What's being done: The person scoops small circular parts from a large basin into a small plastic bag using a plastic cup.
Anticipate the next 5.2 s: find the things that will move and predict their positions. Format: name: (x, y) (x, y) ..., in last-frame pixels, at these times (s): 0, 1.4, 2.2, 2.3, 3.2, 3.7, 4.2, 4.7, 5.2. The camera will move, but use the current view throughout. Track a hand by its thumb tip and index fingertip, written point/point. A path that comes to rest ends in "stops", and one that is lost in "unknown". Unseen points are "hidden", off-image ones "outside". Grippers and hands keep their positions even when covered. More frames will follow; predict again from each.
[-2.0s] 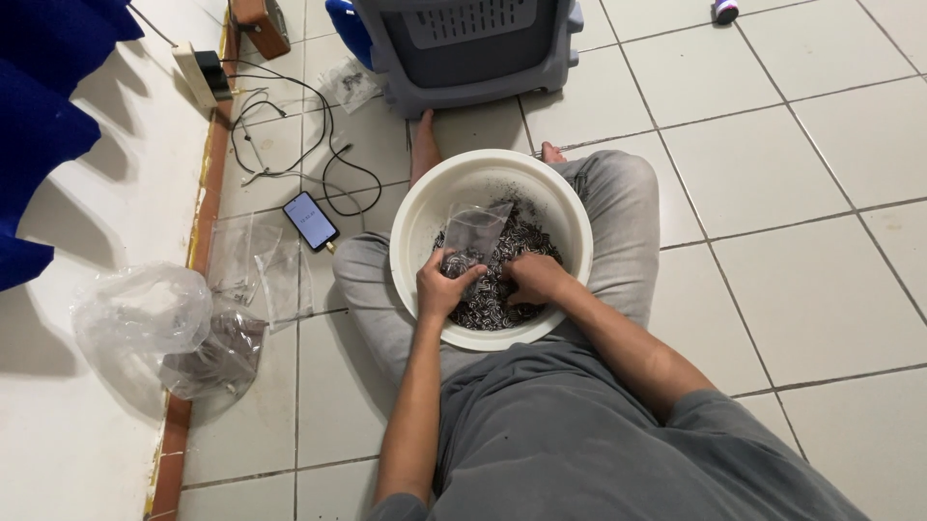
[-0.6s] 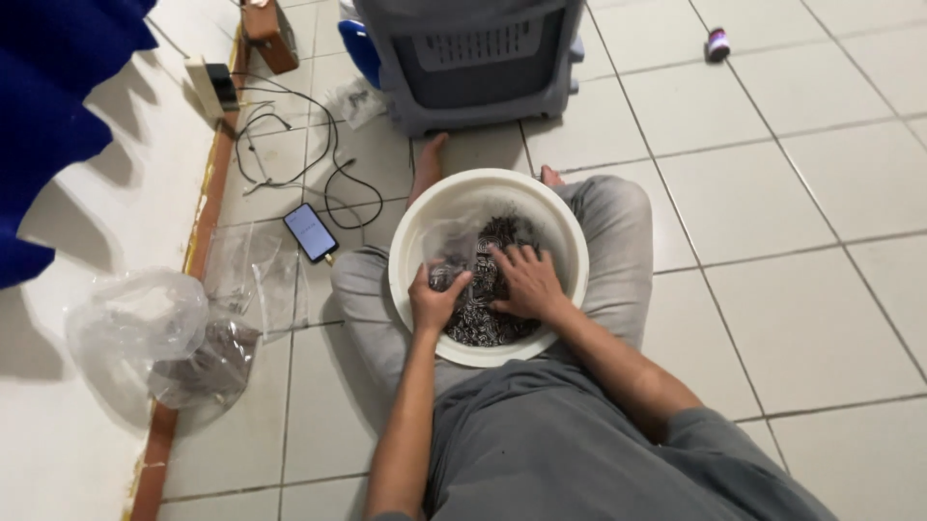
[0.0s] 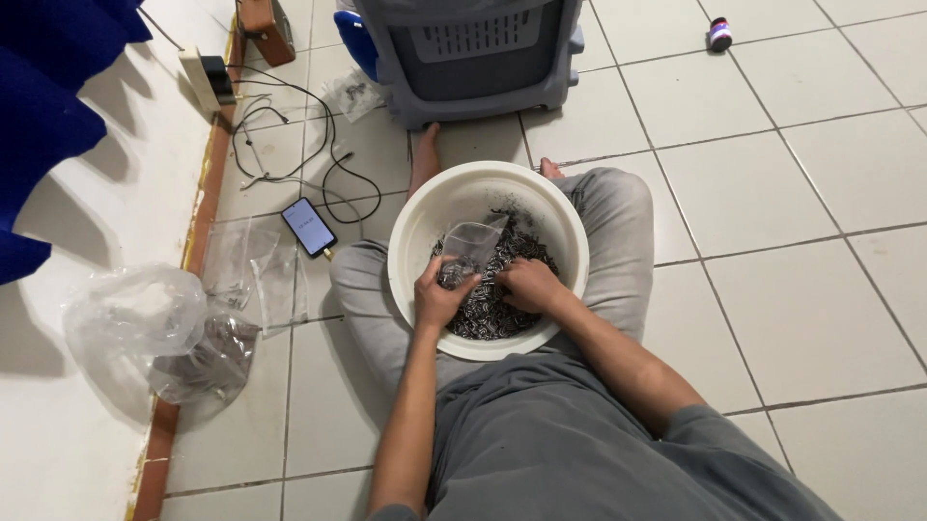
right hand: (506, 299)/(503, 284) (501, 302)/(503, 294) (500, 286)/(497, 280) (502, 280)/(503, 279) (501, 280)/(501, 281) (505, 302)/(504, 288) (504, 290)/(511, 285) stops

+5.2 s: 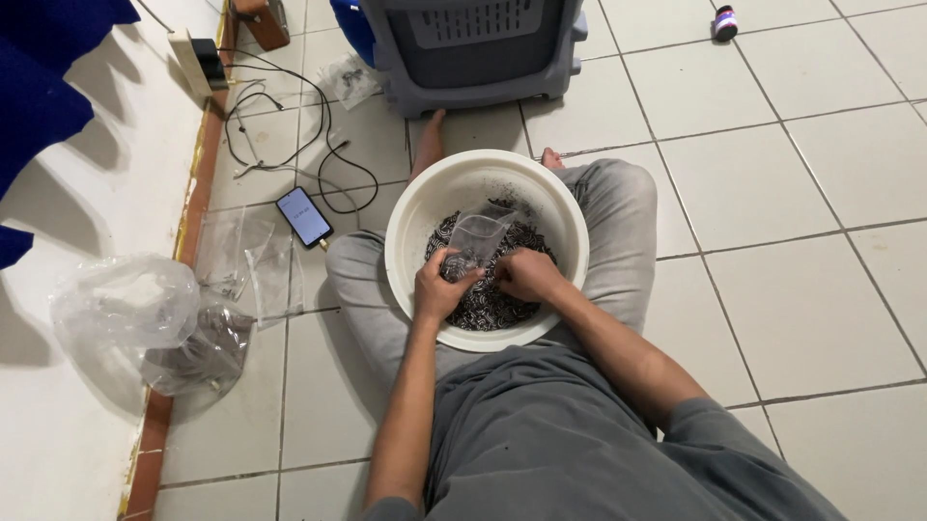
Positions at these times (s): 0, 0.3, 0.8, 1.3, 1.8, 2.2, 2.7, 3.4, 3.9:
right hand: (504, 285)/(502, 278) (501, 296)/(498, 280) (500, 288)/(501, 280) (505, 245)/(511, 208) (503, 291)/(505, 283) (501, 286)/(504, 278) (497, 291)/(496, 285) (489, 269)/(505, 278) (500, 273)/(514, 260)

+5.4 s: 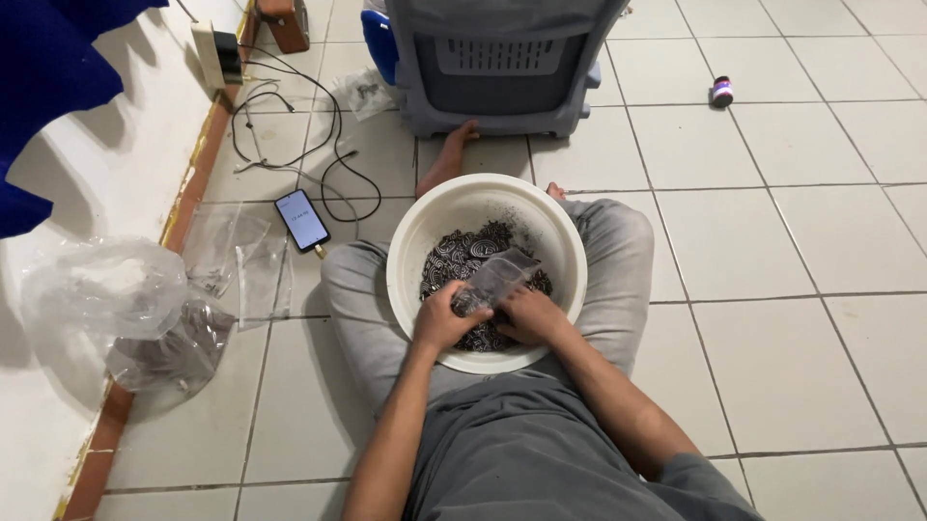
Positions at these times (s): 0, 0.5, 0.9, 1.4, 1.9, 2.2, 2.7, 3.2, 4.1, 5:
small clear plastic bag: (492, 282) (497, 289) (498, 285) (500, 287) (499, 285) (499, 285) (471, 261) (479, 281) (468, 283) (464, 276)
left hand: (492, 315)/(471, 293) (493, 323)/(476, 298) (495, 317)/(476, 295) (496, 321)/(477, 296) (495, 318)/(475, 296) (495, 317)/(476, 293) (481, 288)/(458, 268) (490, 314)/(464, 289) (483, 316)/(460, 291) (478, 306)/(455, 289)
right hand: (497, 328)/(505, 311) (500, 323)/(509, 308) (505, 315)/(511, 315) (488, 324)/(503, 315) (495, 321)/(507, 321) (492, 306)/(507, 308) (506, 330)/(512, 318) (500, 317)/(507, 309) (495, 319)/(496, 315) (489, 314)/(496, 292)

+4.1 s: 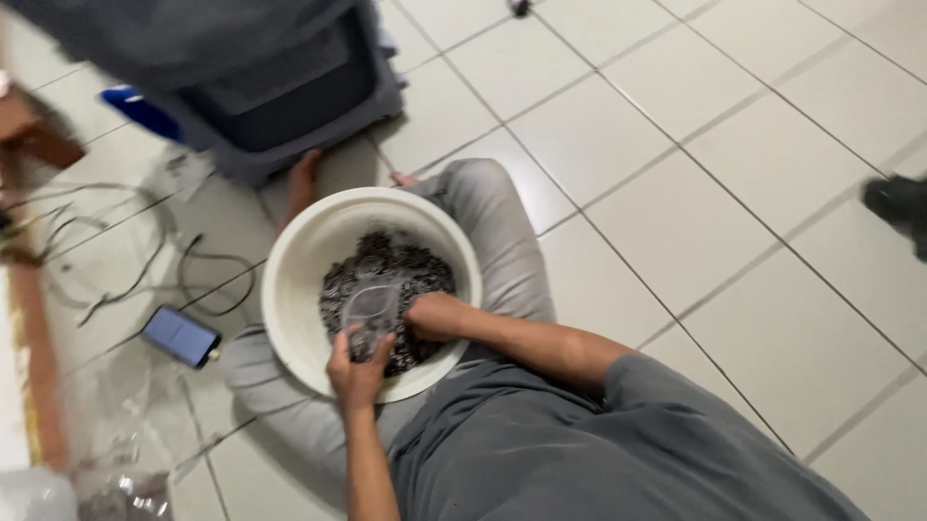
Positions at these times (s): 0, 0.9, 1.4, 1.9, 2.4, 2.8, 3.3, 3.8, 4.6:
small clear plastic bag: (369, 316) (361, 312) (387, 312) (382, 310) (383, 313) (378, 315) (363, 323) (338, 316) (348, 338)
left hand: (399, 339)/(367, 327) (389, 334)/(360, 328) (405, 337)/(375, 328) (396, 338)/(363, 327) (398, 341)/(365, 332) (391, 342)/(360, 335) (380, 341)/(343, 339) (364, 333)/(329, 336) (371, 350)/(337, 349)
right hand: (420, 328)/(420, 323) (410, 329)/(405, 306) (415, 333)/(420, 325) (412, 335)/(417, 331) (420, 333)/(423, 332) (404, 331)/(397, 320) (414, 300)/(409, 277) (409, 279)/(416, 258) (434, 292)/(435, 263)

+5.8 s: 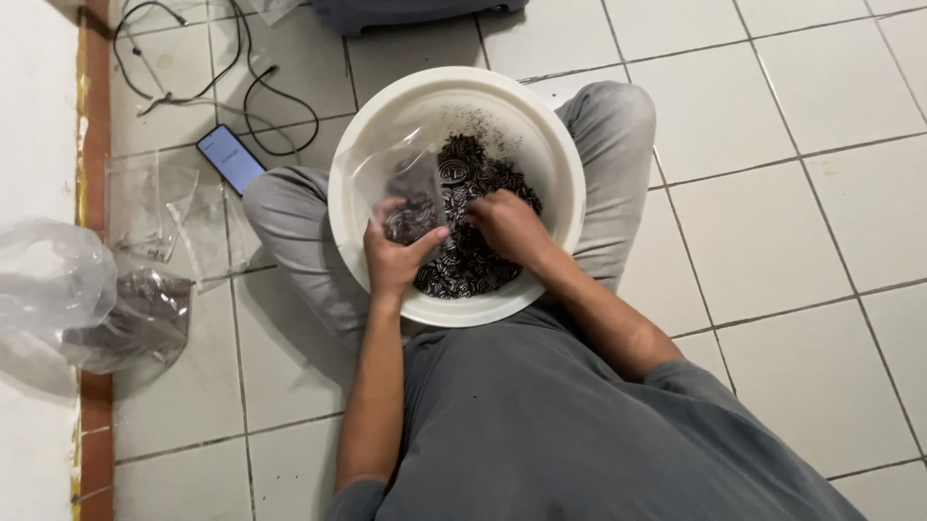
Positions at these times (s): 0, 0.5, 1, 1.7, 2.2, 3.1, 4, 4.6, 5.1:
left hand: (455, 236)/(412, 204) (446, 223)/(405, 199) (447, 224)/(408, 203) (442, 221)/(410, 215) (418, 221)/(389, 191) (420, 220)/(411, 200) (460, 234)/(426, 195) (457, 234)/(421, 198) (454, 234)/(426, 206)
right hand: (473, 223)/(470, 212) (465, 261)/(459, 235) (469, 235)/(464, 200) (471, 239)/(476, 236) (466, 241)/(474, 227) (476, 256)/(476, 238) (476, 264)/(472, 249) (474, 276)/(467, 244) (474, 268)/(470, 258)

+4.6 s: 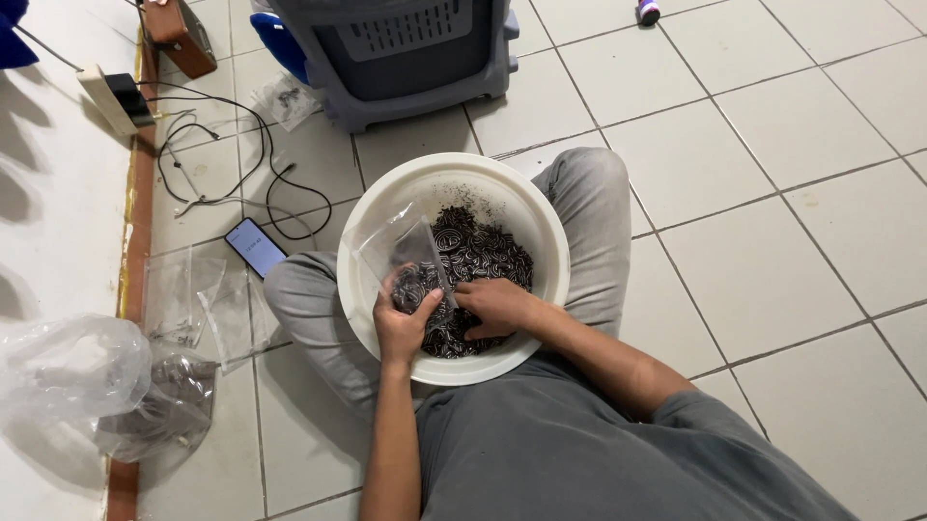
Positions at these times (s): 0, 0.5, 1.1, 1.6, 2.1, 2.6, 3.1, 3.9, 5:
small clear plastic bag: (407, 263) (410, 269) (412, 273) (409, 271) (410, 270) (397, 268) (395, 273) (461, 304) (473, 302)
handful of small dark circular parts: hidden hidden hidden hidden hidden hidden (463, 282) (497, 255) (497, 255)
left hand: (449, 296)/(415, 266) (447, 296)/(420, 273) (444, 298)/(419, 279) (442, 296)/(417, 278) (442, 297)/(415, 278) (431, 289)/(401, 273) (431, 291)/(399, 275) (464, 343)/(459, 310) (470, 337)/(460, 309)
right hand: (471, 335)/(462, 305) (471, 327)/(467, 318) (466, 339)/(456, 319) (463, 323)/(459, 314) (461, 312)/(459, 305) (456, 294)/(451, 286) (459, 276)/(451, 269) (480, 247)/(479, 243) (497, 254)/(491, 249)

